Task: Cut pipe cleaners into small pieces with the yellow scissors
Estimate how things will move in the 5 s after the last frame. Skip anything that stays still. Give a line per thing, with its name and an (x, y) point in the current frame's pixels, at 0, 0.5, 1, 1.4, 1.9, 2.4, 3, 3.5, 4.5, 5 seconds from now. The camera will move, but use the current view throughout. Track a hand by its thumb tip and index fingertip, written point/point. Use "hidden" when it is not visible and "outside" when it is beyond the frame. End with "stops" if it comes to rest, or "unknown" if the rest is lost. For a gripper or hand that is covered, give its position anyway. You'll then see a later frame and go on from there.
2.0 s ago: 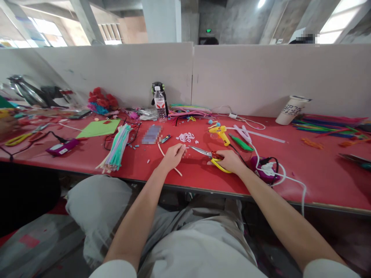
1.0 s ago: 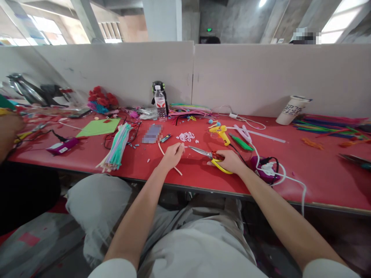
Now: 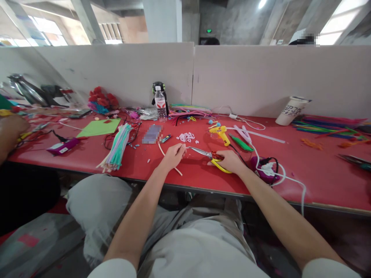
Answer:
small pink pipe cleaner piece: (187, 147) (187, 147) (187, 147) (174, 151) (158, 154) (143, 158) stops
small pink pipe cleaner piece: hidden hidden hidden hidden hidden hidden (181, 139) (189, 140) (191, 141) (193, 139)
left hand: (186, 145)/(184, 154) (185, 146)/(185, 153) (186, 146)/(186, 153) (159, 147)/(156, 155) (159, 143)/(158, 145) (181, 142)/(183, 139) (185, 140)/(183, 141) (191, 140)/(190, 142) (193, 143)/(192, 145) (195, 142)/(193, 144)
right hand: (209, 162)/(220, 162) (210, 163)/(220, 162) (209, 162)/(220, 162) (210, 162)/(221, 161) (210, 159)/(221, 160) stops

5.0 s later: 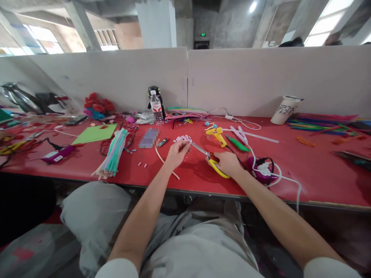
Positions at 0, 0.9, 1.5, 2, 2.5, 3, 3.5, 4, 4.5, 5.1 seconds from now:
yellow-handled scissors: (210, 157) (214, 150) (210, 157) stops
small pink pipe cleaner piece: (190, 142) (180, 143) (181, 144) stops
left hand: (191, 145)/(190, 147) (181, 144)/(181, 150) stops

